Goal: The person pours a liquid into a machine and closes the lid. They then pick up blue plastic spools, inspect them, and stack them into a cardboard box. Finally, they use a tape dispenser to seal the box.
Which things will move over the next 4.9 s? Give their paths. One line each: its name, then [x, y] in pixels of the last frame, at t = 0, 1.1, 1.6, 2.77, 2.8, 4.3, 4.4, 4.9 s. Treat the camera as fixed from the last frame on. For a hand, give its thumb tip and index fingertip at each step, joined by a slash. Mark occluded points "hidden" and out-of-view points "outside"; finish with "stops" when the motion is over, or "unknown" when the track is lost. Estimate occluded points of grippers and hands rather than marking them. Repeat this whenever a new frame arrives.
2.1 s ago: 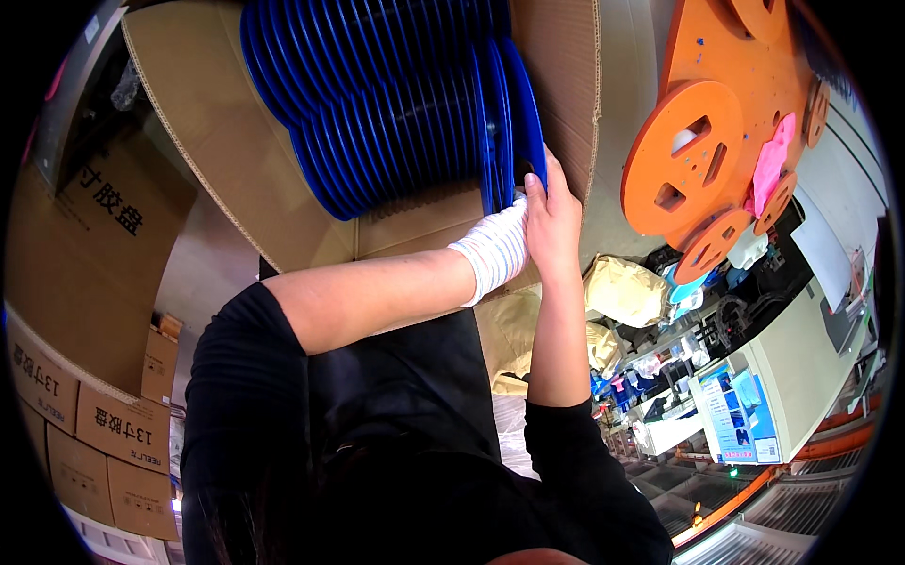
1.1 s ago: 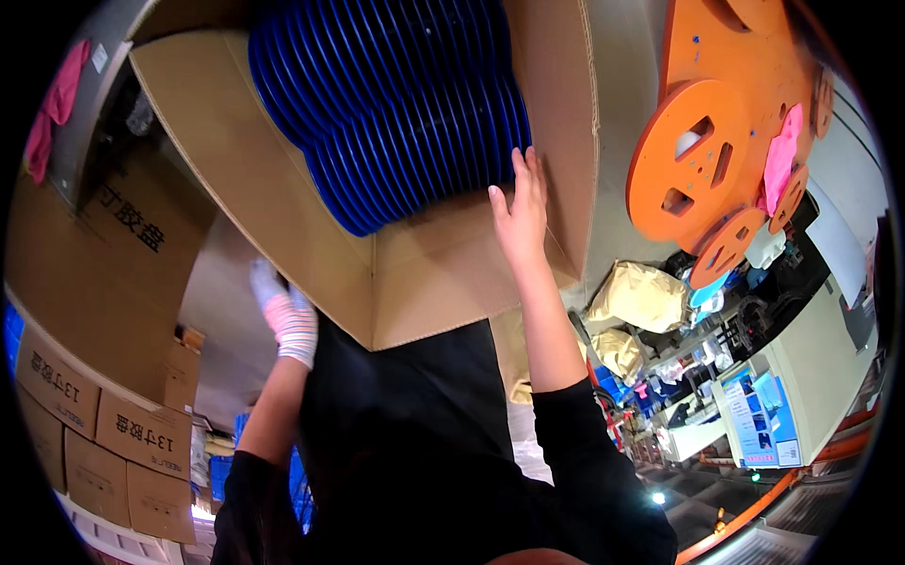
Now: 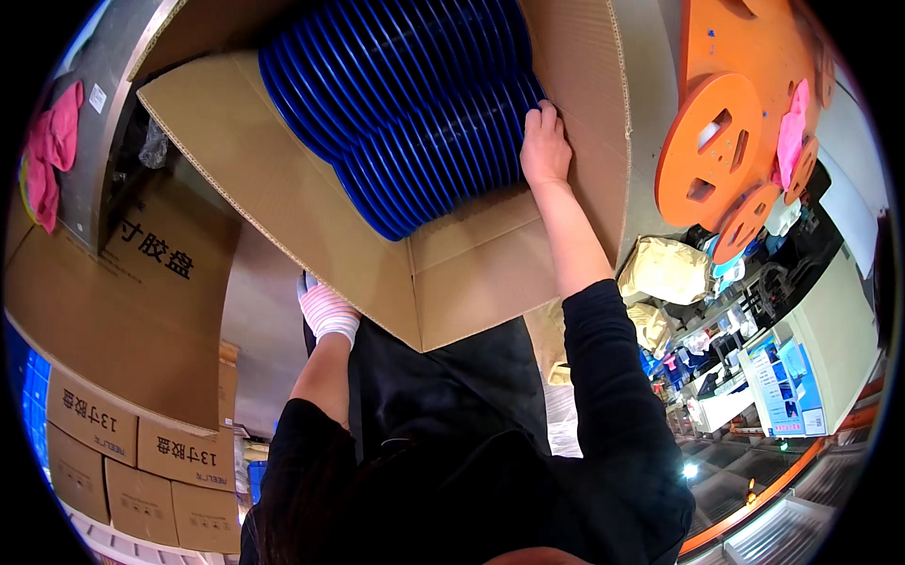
right hand: [530, 126]/[530, 119] [520, 143]/[504, 130] [495, 142]/[490, 139] [454, 156]/[449, 154] [453, 157]/[449, 155] [400, 180]/[393, 181] [397, 182]/[392, 182] [380, 189]/[371, 185]

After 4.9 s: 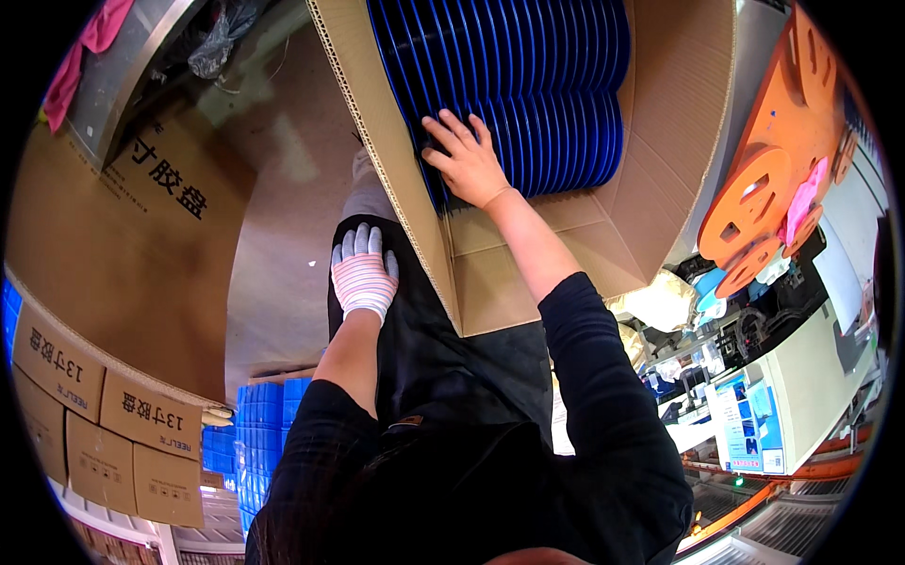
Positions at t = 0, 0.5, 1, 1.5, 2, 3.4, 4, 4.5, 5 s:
cardboard box: [520, 162] [520, 162] [528, 106] [549, 120] [546, 105] [470, 69] [451, 75] [466, 89] [438, 93]
left hand: [389, 256]/[374, 228] [379, 251]/[365, 226] [297, 157]/[276, 117] [336, 2]/outside [385, 14]/outside outside outside outside outside
right hand: [444, 163]/[437, 157] [439, 199]/[435, 198] [557, 282]/[586, 285] [478, 150]/[527, 147] [478, 159]/[527, 149] unknown

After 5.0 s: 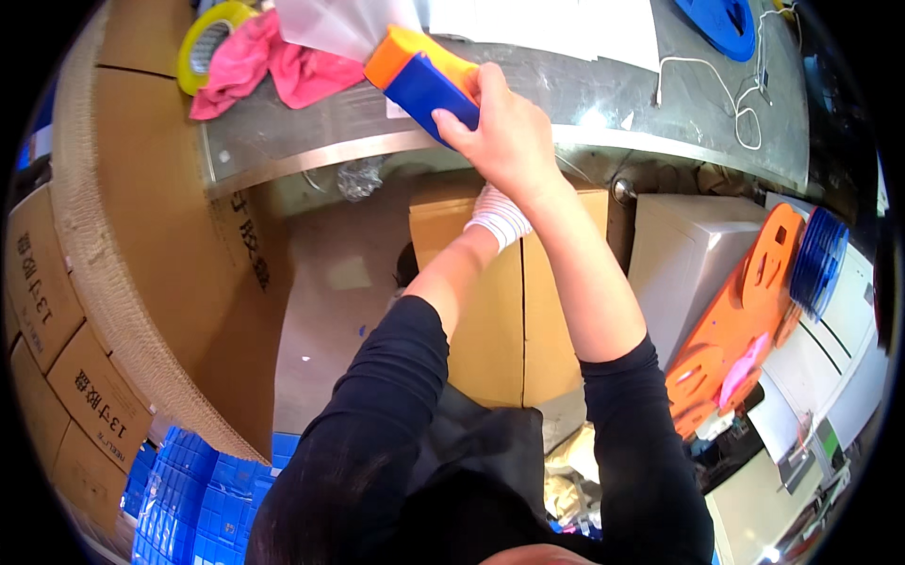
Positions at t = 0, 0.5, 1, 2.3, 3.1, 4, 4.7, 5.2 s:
cardboard box: [509, 304] [521, 311] [521, 311] [522, 266] [529, 283] stops
orange and blue tape dispenser: [428, 85] [432, 99] [455, 240] [502, 298] [500, 319] [490, 332] [492, 327] [559, 424]
translucent plastic bag: [344, 25] [379, 19] [396, 4] hidden hidden hidden hidden hidden
left hand: [539, 176]/[546, 159] [367, 43]/outside [363, 23]/outside [525, 203]/[539, 179] [507, 270]/[500, 289] [503, 288]/[503, 284] [471, 306]/[476, 297] [554, 452]/[570, 406]
right hand: [435, 117]/[475, 87] [424, 140]/[449, 121] [455, 281]/[472, 258] [493, 323]/[503, 288] [490, 337]/[485, 308] [499, 337]/[488, 322] [488, 337]/[484, 314] [531, 420]/[530, 383]

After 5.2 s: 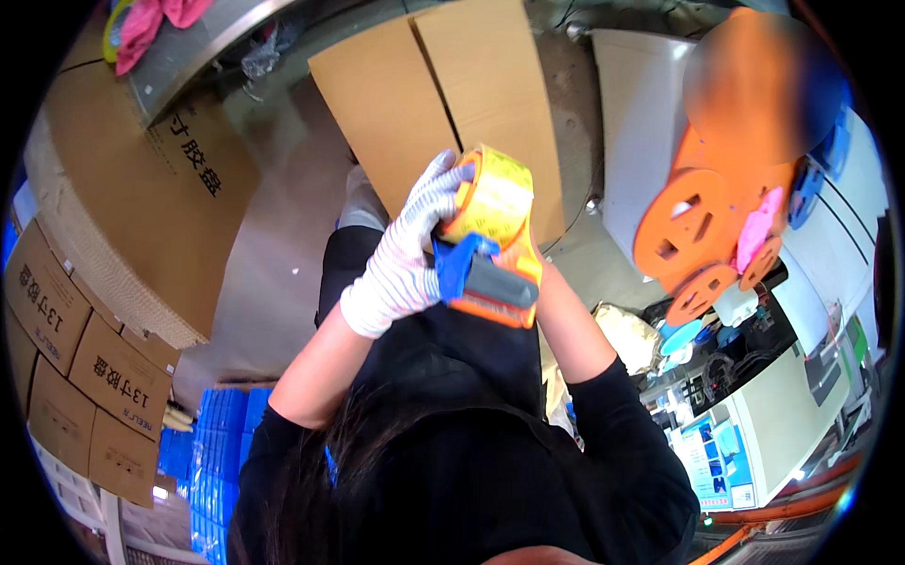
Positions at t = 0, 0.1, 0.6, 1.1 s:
orange and blue tape dispenser: [489, 237] [526, 291] [585, 547] outside
left hand: [484, 272]/[473, 191] [520, 347]/[521, 277] [530, 500]/[558, 529] [540, 563]/outside
right hand: [457, 239]/[451, 197] [491, 257]/[489, 216] outside/[671, 557] outside

